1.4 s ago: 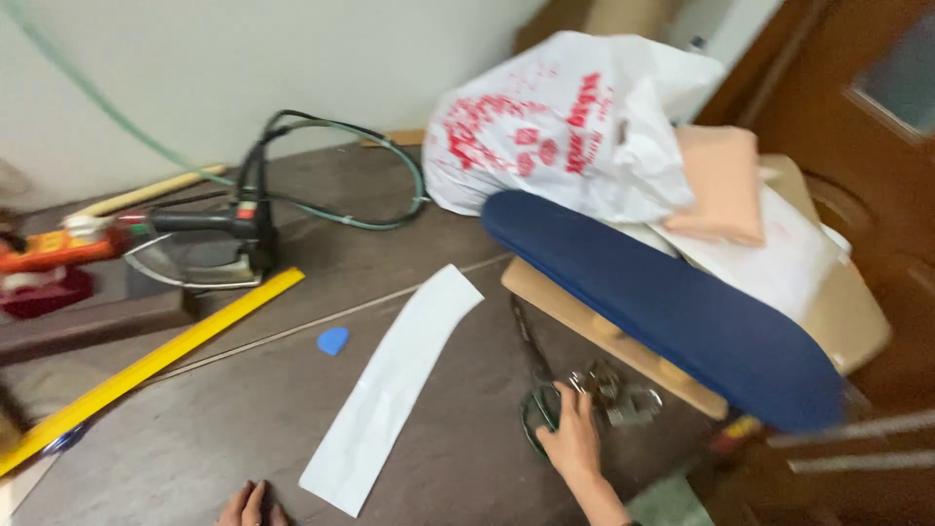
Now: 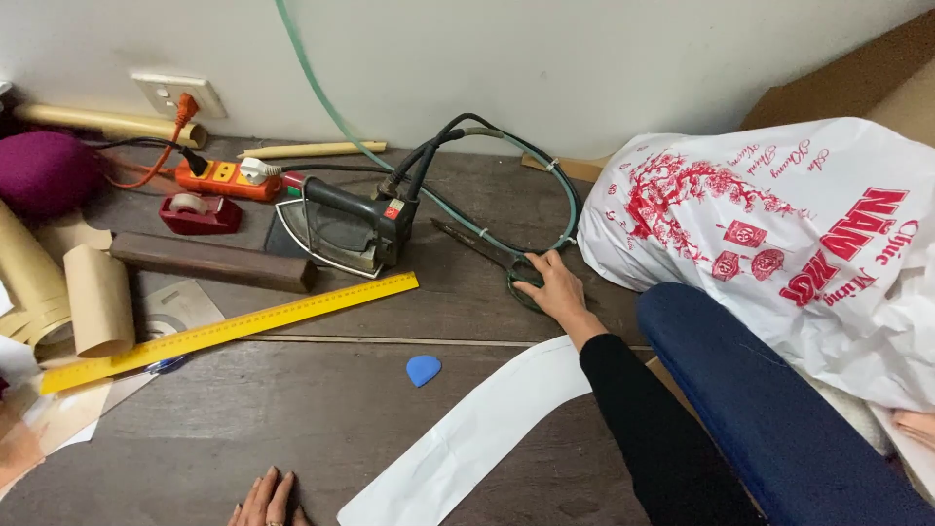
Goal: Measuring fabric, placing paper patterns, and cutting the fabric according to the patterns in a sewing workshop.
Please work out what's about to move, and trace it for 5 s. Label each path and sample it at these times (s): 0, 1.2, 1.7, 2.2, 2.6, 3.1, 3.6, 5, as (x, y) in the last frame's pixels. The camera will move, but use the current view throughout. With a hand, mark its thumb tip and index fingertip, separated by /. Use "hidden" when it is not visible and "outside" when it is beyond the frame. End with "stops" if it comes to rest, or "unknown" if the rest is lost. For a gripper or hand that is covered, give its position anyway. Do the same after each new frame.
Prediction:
folded peach fabric: hidden outside outside outside (591, 386) outside (270, 498) (301, 478)
right hand: (516, 284)/(527, 254) (923, 416)/outside outside outside (604, 492)/(627, 487) outside outside outside

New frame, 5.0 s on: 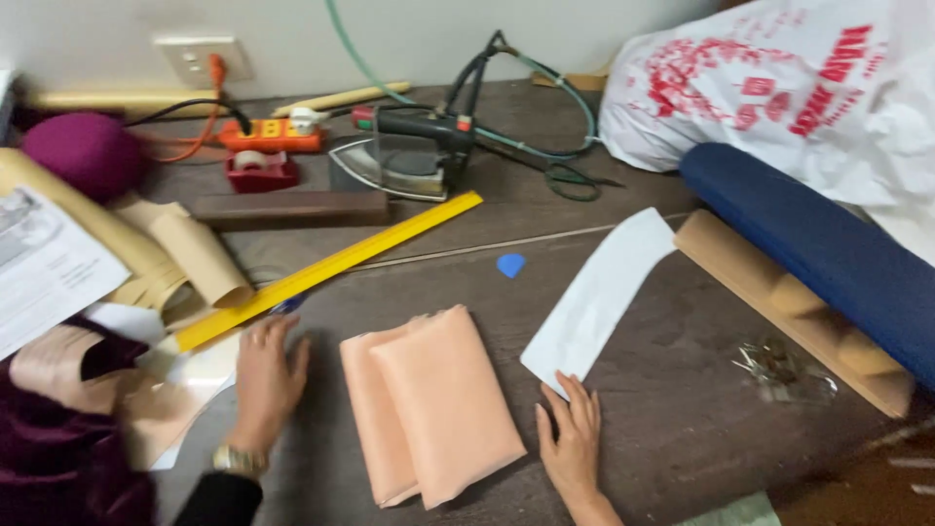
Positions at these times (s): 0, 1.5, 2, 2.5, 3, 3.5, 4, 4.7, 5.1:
folded peach fabric: (431, 406) (431, 406) (431, 406) (431, 406) (418, 403) (402, 397) (419, 391) stops
blue tailor's chalk: (510, 264) (510, 262) (496, 214) (496, 204) stops
left hand: (306, 344)/(297, 318) (350, 414)/(348, 394) unknown
right hand: (541, 410)/(542, 387) (505, 272)/(515, 247) (493, 225)/(504, 201) (505, 231)/(506, 225) (411, 481)/(441, 393) (509, 412)/(489, 382) (540, 396)/(536, 372) stops

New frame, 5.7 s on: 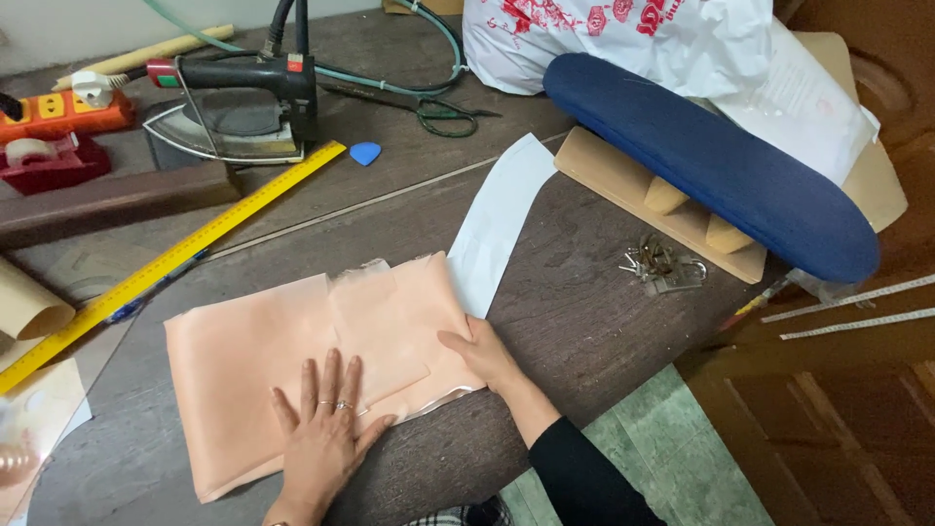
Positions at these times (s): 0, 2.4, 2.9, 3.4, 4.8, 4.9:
folded peach fabric: (324, 365) (310, 365) (304, 367) (298, 368) (312, 414) (312, 414)
curved white paper pattern: (491, 226) (491, 226) (481, 193) (416, 128) (281, 378) (280, 381)
right hand: (440, 334)/(436, 320) (496, 230)/(522, 218) (485, 200)/(521, 179) (543, 82)/(538, 39) (405, 284)/(407, 284) (406, 286)/(407, 283)

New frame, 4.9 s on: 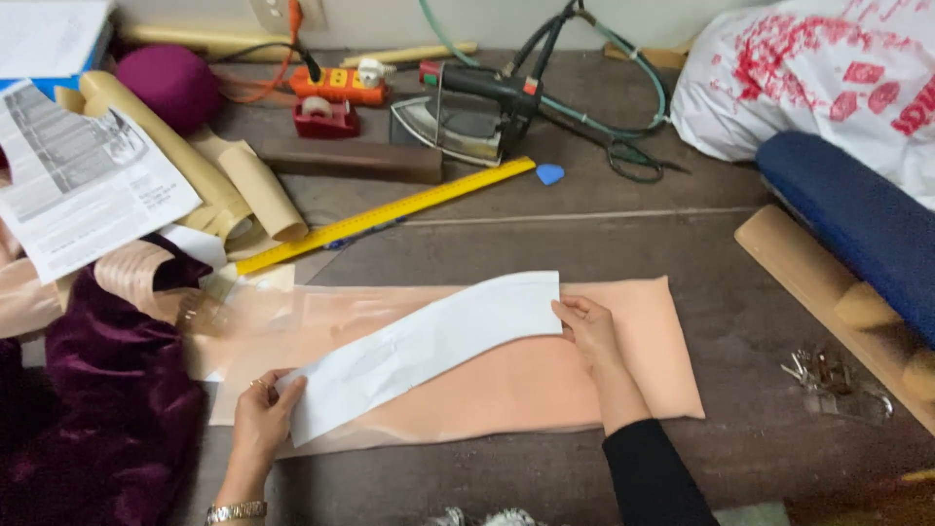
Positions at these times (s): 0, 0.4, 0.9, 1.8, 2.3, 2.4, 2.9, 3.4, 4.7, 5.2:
curved white paper pattern: (421, 345) (418, 346) (422, 346) (424, 345) (427, 341) (429, 342) (486, 338) (478, 344) (491, 331) (503, 334)
left hand: (298, 380)/(300, 378) (294, 379)/(295, 376) (298, 380)/(300, 377) (297, 385)/(297, 374) (298, 377)/(297, 360) (310, 370)/(290, 344) (439, 345)/(434, 301) (440, 341)/(435, 323) (410, 334)/(410, 351) (413, 335)/(414, 347)
right hand: (553, 305)/(554, 302) (555, 305)/(552, 303) (556, 305)/(553, 302) (551, 315)/(548, 306) (562, 314)/(559, 308) (568, 317)/(569, 311) (595, 320)/(600, 309) (611, 323)/(617, 309) (655, 359)/(656, 371) (653, 354)/(652, 365)

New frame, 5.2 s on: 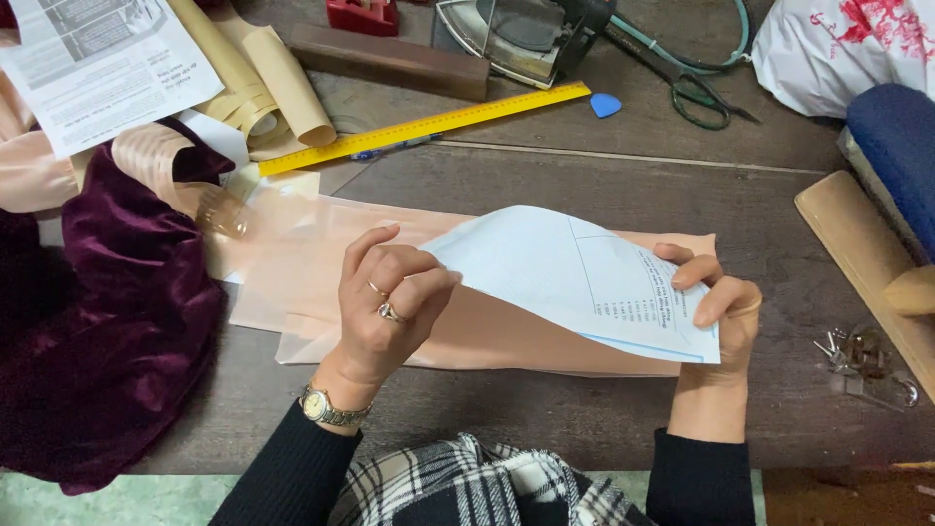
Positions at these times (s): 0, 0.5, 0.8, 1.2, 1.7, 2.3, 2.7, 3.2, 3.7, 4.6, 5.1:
large green-handled scissors: (668, 77) (668, 77) (668, 77) (668, 77) (668, 77) (682, 89) (679, 94) (700, 166) (597, 283) (589, 303) (586, 305)
curved white paper pattern: (548, 275) (534, 269) (534, 297) (428, 279) (406, 272) (400, 258) (398, 272) (374, 241) (359, 247) (423, 347) (422, 354)
left hand: (449, 263)/(451, 276) (457, 273)/(466, 268) (460, 279)/(473, 279) (380, 258)/(387, 261) (351, 272)/(354, 276) (386, 232)/(390, 227) (382, 267)/(379, 252) (368, 237)/(363, 244) (355, 245)/(345, 279) (383, 285)/(383, 284) (392, 296)/(396, 291)
right hand: (705, 316)/(699, 328) (697, 283)/(696, 275) (724, 284)/(714, 236) (633, 216)/(585, 206) (507, 129)/(502, 135) (717, 122)/(720, 100) (712, 134)/(726, 106) (678, 242)/(687, 205) (608, 325)/(624, 278) (604, 334)/(622, 271) (598, 342)/(617, 278)

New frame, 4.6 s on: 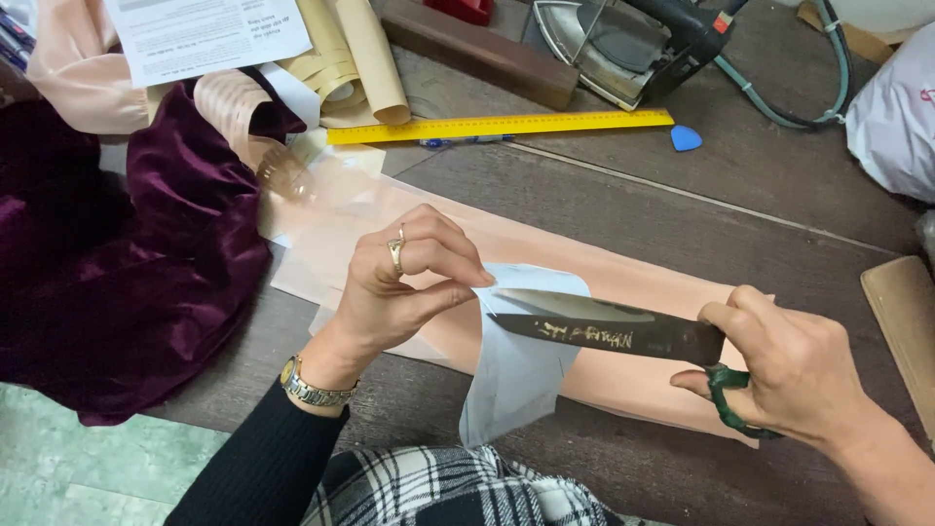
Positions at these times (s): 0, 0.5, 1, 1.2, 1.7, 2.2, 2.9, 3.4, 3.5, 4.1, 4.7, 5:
large green-handled scissors: (665, 339) (661, 341) (665, 322) (667, 326) (656, 323) (608, 250) (746, 123) (745, 128) (746, 130) (739, 126) stops
curved white paper pattern: (519, 358) (517, 365) (497, 380) (474, 378) (483, 370) (494, 360) (577, 290) (578, 292) (579, 293) (574, 288) (571, 287) (561, 285)
left hand: (486, 284)/(486, 283) (496, 298)/(499, 293) (496, 270)/(495, 281) (494, 271)/(490, 287) (491, 265)/(496, 274) (492, 275)/(496, 289) (512, 291)/(513, 285) (499, 265)/(515, 279) (502, 271)/(512, 277) (502, 294)/(504, 268) (495, 292)/(496, 281) (493, 295)/(497, 280)
right hand: (673, 375)/(710, 315) (666, 381)/(702, 320) (658, 363)/(680, 321) (653, 363)/(675, 327) (640, 362)/(658, 340) (562, 315)/(576, 286) (613, 273)/(641, 255) (604, 271)/(637, 256) (604, 272)/(638, 254) (601, 272)/(631, 261) (600, 276)/(633, 259) (605, 275)/(623, 267)

